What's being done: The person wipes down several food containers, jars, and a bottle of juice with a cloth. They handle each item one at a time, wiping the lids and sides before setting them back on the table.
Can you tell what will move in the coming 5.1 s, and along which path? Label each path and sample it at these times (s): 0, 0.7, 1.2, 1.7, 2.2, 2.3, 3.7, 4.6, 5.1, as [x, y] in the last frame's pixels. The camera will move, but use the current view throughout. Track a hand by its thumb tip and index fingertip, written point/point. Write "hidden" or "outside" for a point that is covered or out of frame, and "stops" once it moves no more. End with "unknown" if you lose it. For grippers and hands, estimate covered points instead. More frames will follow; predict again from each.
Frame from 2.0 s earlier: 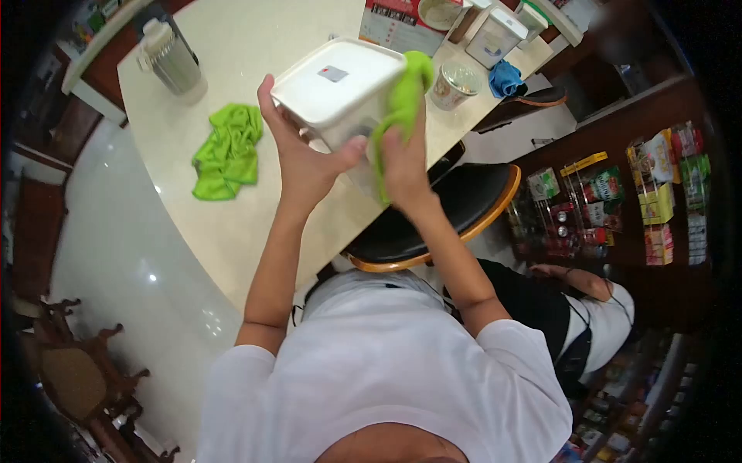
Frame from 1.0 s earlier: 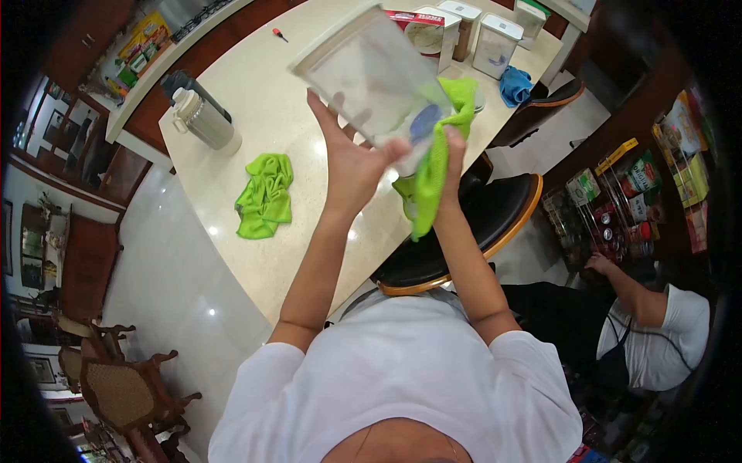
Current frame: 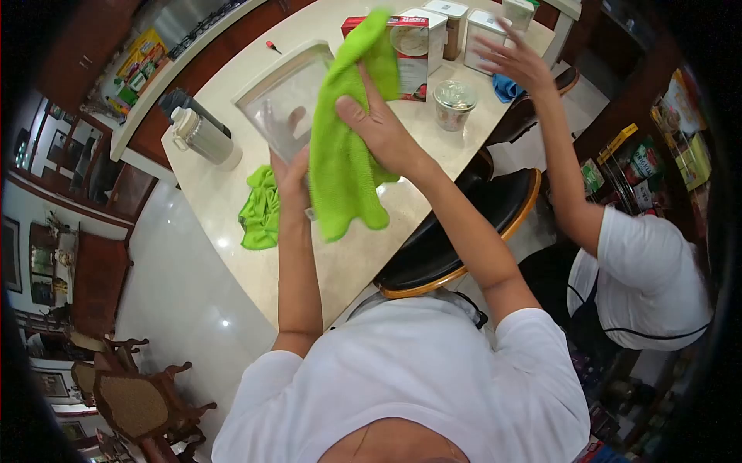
large clear container with white lid: [292, 110] [324, 115] [346, 100] [421, 114] [445, 124] [451, 121] [453, 115] [441, 103] [441, 103]
large clear container with white lid: [431, 37] [431, 37] [431, 37] [431, 37] [431, 37] [431, 37] [431, 37] [431, 37] [340, 100]
green microfiber cloth: [348, 133] [401, 166] [440, 171] [485, 137] [535, 83] [524, 52] [405, 154] [446, 65] [333, 127]
left hand: [316, 142]/[283, 107] [357, 151]/[268, 109] [368, 117]/[301, 94] [419, 128]/[396, 82] [455, 159]/[404, 108] [463, 156]/[410, 109] [447, 133]/[447, 139] [360, 98]/[317, 80] [361, 120]/[323, 92]
right hand: [328, 121]/[330, 76] [412, 94]/[368, 94] [467, 134]/[437, 130] [467, 94]/[453, 90] [544, 51]/[529, 45] [516, 18]/[510, 11] [448, 91]/[441, 71] [442, 13]/[430, 9] [323, 96]/[328, 84]

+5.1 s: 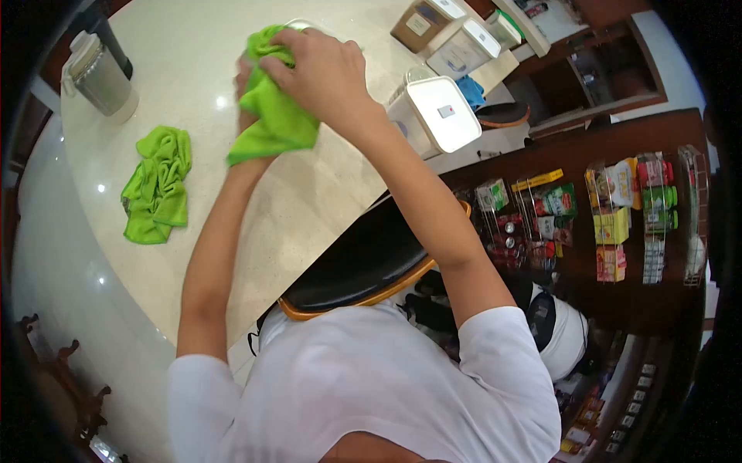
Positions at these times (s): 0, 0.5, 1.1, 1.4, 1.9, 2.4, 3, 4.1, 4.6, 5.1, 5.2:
large clear container with white lid: [429, 118] [429, 118] [429, 118] [429, 118] [429, 118] [436, 105] [434, 113] [445, 115] [439, 115] [377, 126] [377, 126]
large clear container with white lid: [299, 69] [255, 117] [265, 128] stops
green microfiber cloth: [274, 102] [261, 149] [287, 133] [273, 155] [352, 215] [454, 157] [479, 137] [473, 157] [465, 120] [553, 203] [438, 168]
left hand: [310, 100]/[276, 49] [271, 151]/[208, 102] [281, 170]/[200, 95] [277, 170]/[198, 95] [278, 170]/[204, 97] [444, 154]/[428, 73] [434, 151]/[427, 74] [437, 149]/[426, 71] [443, 150]/[404, 69] [401, 202]/[386, 119] [319, 203]/[265, 127]
right hand: [276, 55]/[288, 40] [267, 93]/[263, 78] [253, 92]/[259, 79] [262, 134]/[247, 125] [384, 161]/[371, 161] [454, 137]/[457, 129] [474, 135]/[475, 130] [480, 119]/[481, 109] [452, 86]/[453, 71] [595, 113]/[593, 94] [468, 54]/[469, 36]

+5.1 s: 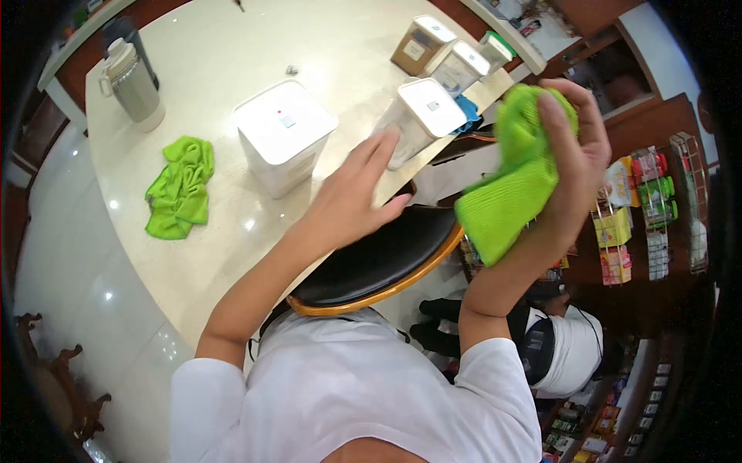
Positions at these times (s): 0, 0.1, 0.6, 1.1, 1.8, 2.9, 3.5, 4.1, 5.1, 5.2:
large clear container with white lid: [284, 137] [284, 137] [272, 128] [266, 135] [283, 128] [282, 123] [286, 124] [288, 127] [305, 145] [299, 143]
green microfiber cloth: [516, 168] [417, 150] [301, 133] [273, 138] [318, 113] [302, 169] [317, 158] [261, 179] [325, 160] [296, 157]
left hand: [397, 195]/[380, 123] [327, 191]/[286, 124] [297, 159]/[227, 99] [296, 159]/[231, 108] [295, 156]/[232, 105] [299, 153]/[232, 105] [297, 155]/[232, 104] [288, 170]/[276, 99] [287, 187]/[285, 97] [283, 189]/[287, 102]
right hand: [534, 87]/[534, 75] [428, 61]/[432, 49] [277, 96]/[278, 84] [243, 99]/[251, 90] [300, 77]/[315, 66] [288, 130]/[292, 126] [308, 129]/[305, 117] [260, 129]/[260, 119] [334, 163]/[330, 141] [298, 161]/[290, 143]

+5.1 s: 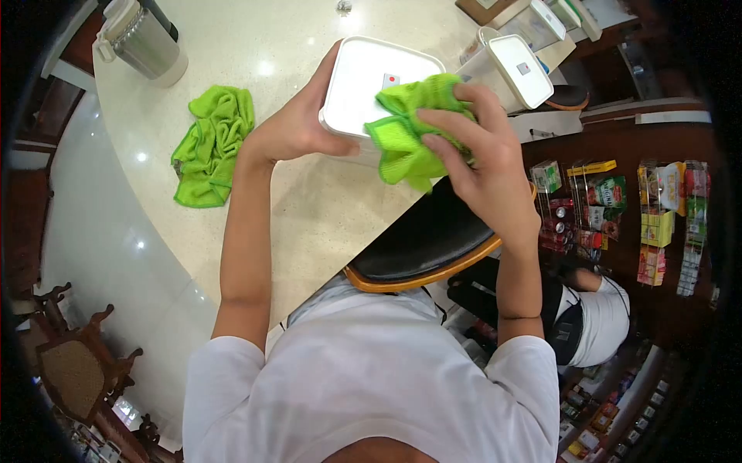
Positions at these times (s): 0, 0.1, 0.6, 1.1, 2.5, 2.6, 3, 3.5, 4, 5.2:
large clear container with white lid: [506, 73] [506, 73] [506, 73] [506, 73] [506, 73] [506, 73] [506, 73] [506, 73] [506, 73] [543, 72]
large clear container with white lid: [377, 98] [367, 94] [366, 98] [373, 94] [330, 36] [311, 39] [316, 73] [323, 71] [386, 40] [473, 75]
green microfiber cloth: [417, 127] [380, 120] [477, 137] [446, 98] [483, 160] [485, 164] [453, 175] [470, 206] [494, 144] [584, 133]
left hand: [357, 151]/[351, 38] [350, 152]/[353, 43] [347, 150]/[357, 43] [379, 136]/[356, 43] [363, 112]/[353, 23] [354, 136]/[369, 43] [319, 194]/[329, 59] [348, 169]/[357, 51] [455, 129]/[400, 40] [553, 104]/[530, 51]
right hand: [429, 132]/[426, 103] [381, 126]/[372, 102] [458, 87]/[445, 70] [465, 102]/[432, 81] [437, 167]/[463, 110] [443, 173]/[464, 108] [446, 125]/[418, 86] [478, 169]/[453, 149] [443, 185]/[489, 130] [575, 134]/[583, 123]

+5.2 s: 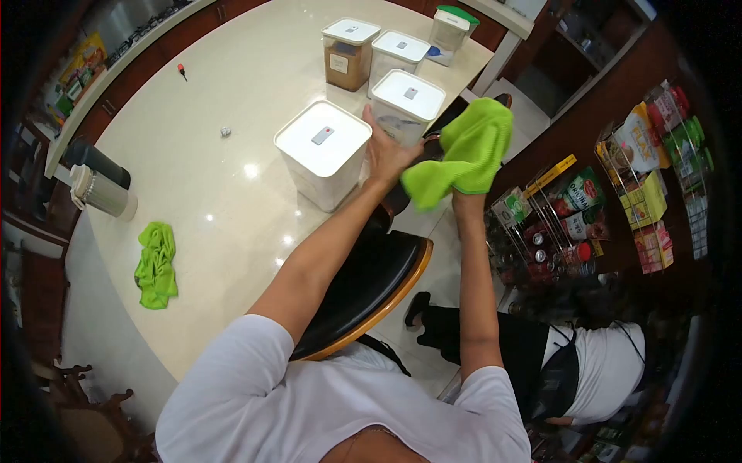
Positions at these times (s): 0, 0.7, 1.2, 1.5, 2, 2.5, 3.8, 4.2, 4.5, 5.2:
narrow clear container with blue scoop: [397, 56] [397, 56] [397, 56] [397, 56] [397, 56] [397, 56] [401, 53] [402, 48] [408, 30] [279, 131]
green microfiber cloth: [464, 153] [407, 159] [428, 117] [404, 108] [393, 135] [324, 282] [447, 87] [428, 89] [445, 105] [456, 98]
left hand: [424, 139]/[364, 100] [380, 134]/[399, 133] [400, 112]/[381, 101] [406, 104]/[371, 99] [400, 152]/[386, 138] [318, 259]/[335, 251] [383, 60]/[407, 31] [398, 60]/[408, 29] [407, 23]/outside [254, 153]/[273, 79]
right hand: [447, 161]/[462, 142] [402, 181]/[401, 156] [433, 97]/[442, 93] [426, 85]/[430, 88] [381, 148]/[389, 136] [345, 303]/[325, 271] [442, 64]/[449, 59] [420, 65]/[423, 56] [434, 74]/[442, 69] [485, 69]/[463, 76]

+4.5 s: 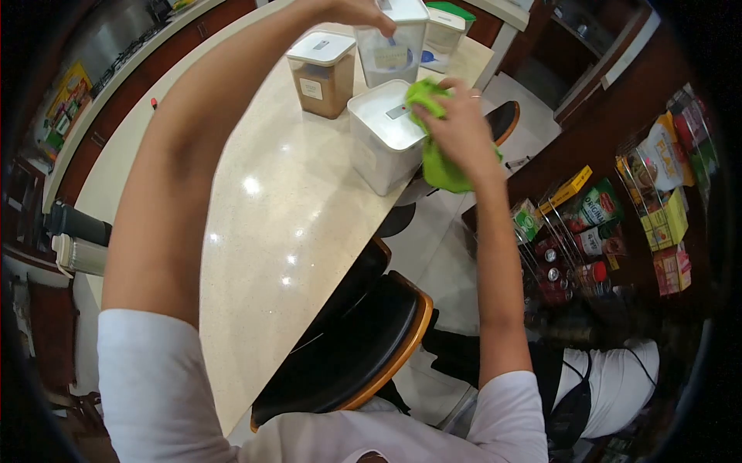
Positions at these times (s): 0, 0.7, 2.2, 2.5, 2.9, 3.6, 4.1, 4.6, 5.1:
narrow clear container with blue scoop: [390, 41] [226, 219] [228, 284] [227, 281] [227, 285] [228, 285] [229, 288] [230, 281] [229, 281]
green microfiber cloth: [443, 139] [458, 146] [216, 218] [208, 278] [234, 279] [231, 327] [247, 287] [293, 264] [283, 286]
left hand: [386, 32]/outside [205, 250]/[209, 150] [243, 300]/[183, 220] [248, 299]/[189, 222] [249, 302]/[193, 226] [250, 300]/[189, 230] [240, 279]/[186, 235] [256, 298]/[185, 231] [255, 302]/[187, 229]
right hand: [427, 99]/[437, 90] [499, 102]/[467, 112] [208, 226]/[217, 214] [219, 293]/[205, 275] [211, 260]/[202, 248] [222, 315]/[204, 300] [205, 238]/[207, 223] [261, 221]/[269, 198] [233, 260]/[277, 191]

